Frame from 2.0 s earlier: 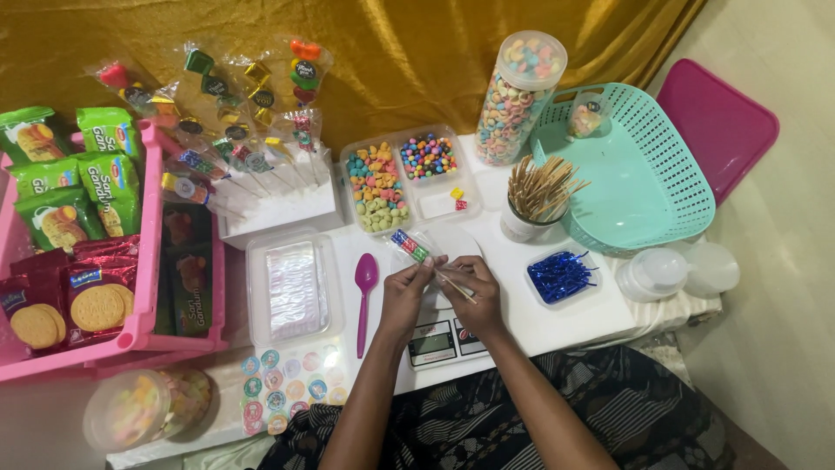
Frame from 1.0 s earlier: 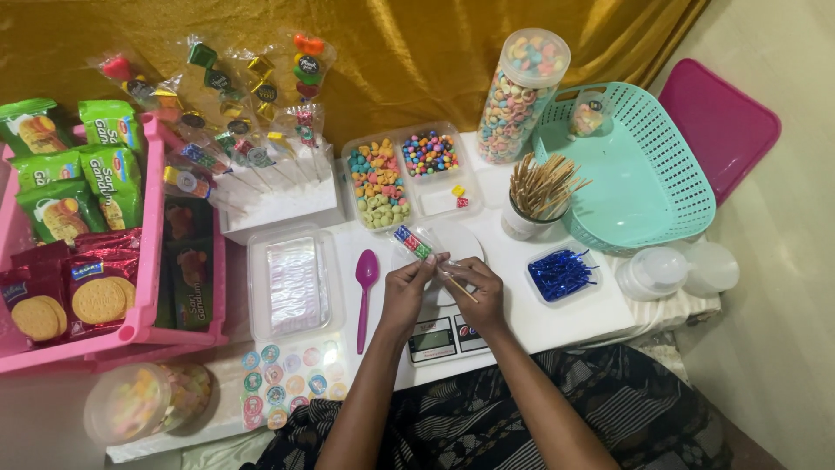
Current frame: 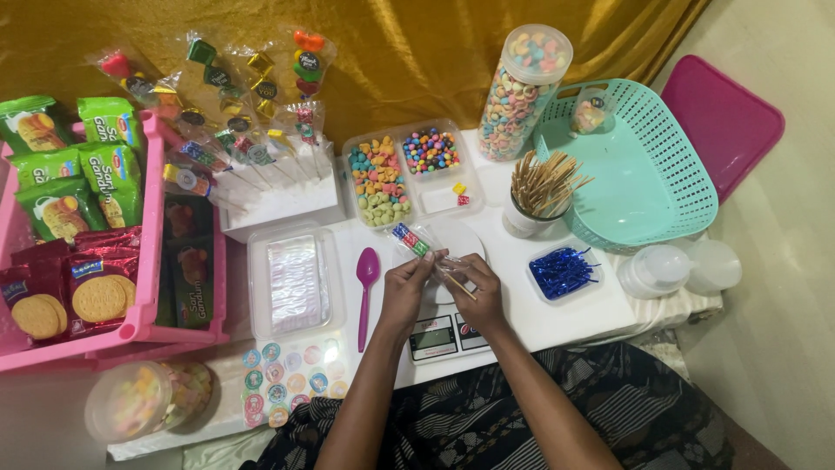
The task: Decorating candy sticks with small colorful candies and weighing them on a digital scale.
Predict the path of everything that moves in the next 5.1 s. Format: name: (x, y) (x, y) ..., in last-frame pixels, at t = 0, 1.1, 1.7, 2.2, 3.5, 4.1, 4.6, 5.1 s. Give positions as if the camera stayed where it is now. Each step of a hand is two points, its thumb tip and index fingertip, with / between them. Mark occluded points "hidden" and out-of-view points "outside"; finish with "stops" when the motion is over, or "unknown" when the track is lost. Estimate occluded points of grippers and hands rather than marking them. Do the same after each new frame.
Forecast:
blue twist tie: hidden hidden hidden hidden hidden (586, 265) (506, 275) (444, 257)
right hand: (441, 274)/(440, 263) (562, 284)/(564, 275) (558, 280)/(561, 277) (560, 277)/(563, 276) (573, 279)/(568, 274) (580, 278)/(577, 271) (509, 280)/(503, 274) (449, 256)/(440, 219)

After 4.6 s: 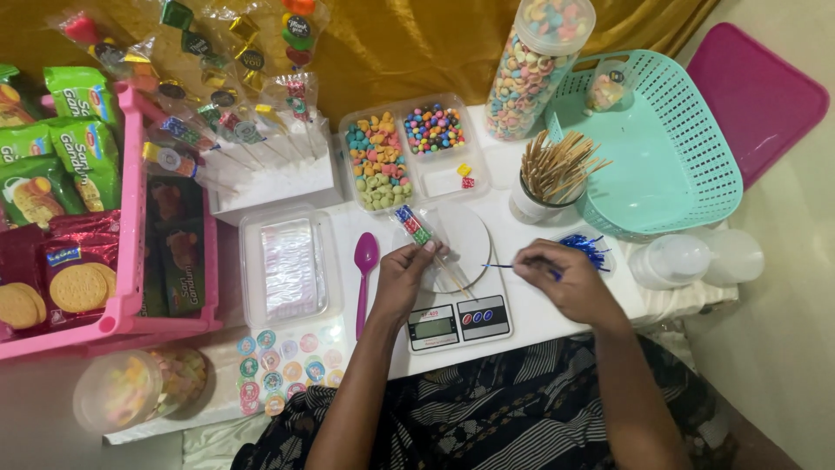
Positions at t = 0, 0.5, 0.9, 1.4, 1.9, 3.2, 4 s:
blue twist tie: (514, 266) (448, 245) (446, 246) (434, 244) (432, 243) stops
left hand: (432, 246)/(440, 249) (439, 248)/(445, 255) (444, 248)/(448, 258) (425, 244)/(437, 258) (426, 246)/(436, 257) (433, 243)/(433, 245) (426, 242)/(423, 233)
right hand: (517, 272)/(510, 265) (453, 245)/(445, 204) (453, 248)/(437, 212) (446, 247)/(443, 222) (439, 247)/(441, 241) (439, 234)/(435, 240) (436, 239)/(432, 246)

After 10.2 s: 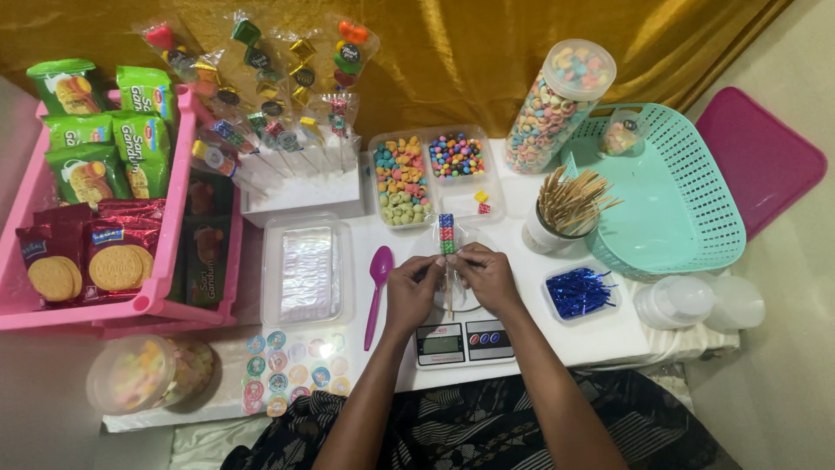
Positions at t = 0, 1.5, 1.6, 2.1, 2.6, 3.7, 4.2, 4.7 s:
left hand: (444, 263)/(444, 258) (442, 260)/(442, 255) (442, 260)/(441, 256) (441, 255)/(441, 248) (446, 258)/(444, 253) (429, 245)/(412, 241) (430, 256)/(419, 227) (451, 274)/(456, 259)
right hand: (451, 259)/(448, 258) (456, 258)/(454, 254) (454, 256)/(452, 253) (449, 253)/(450, 250) (452, 255)/(453, 252) (451, 269)/(449, 262) (473, 240)/(467, 233) (500, 276)/(505, 273)

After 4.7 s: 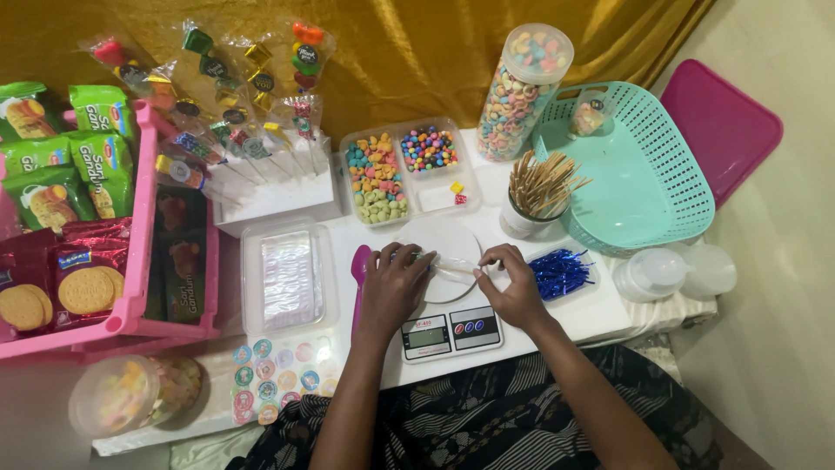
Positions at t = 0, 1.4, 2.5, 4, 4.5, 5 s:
right hand: (476, 270)/(480, 266) (454, 277)/(456, 269) (446, 272)/(447, 263) (452, 271)/(445, 268) (465, 267)/(456, 261) (460, 262)/(461, 256)

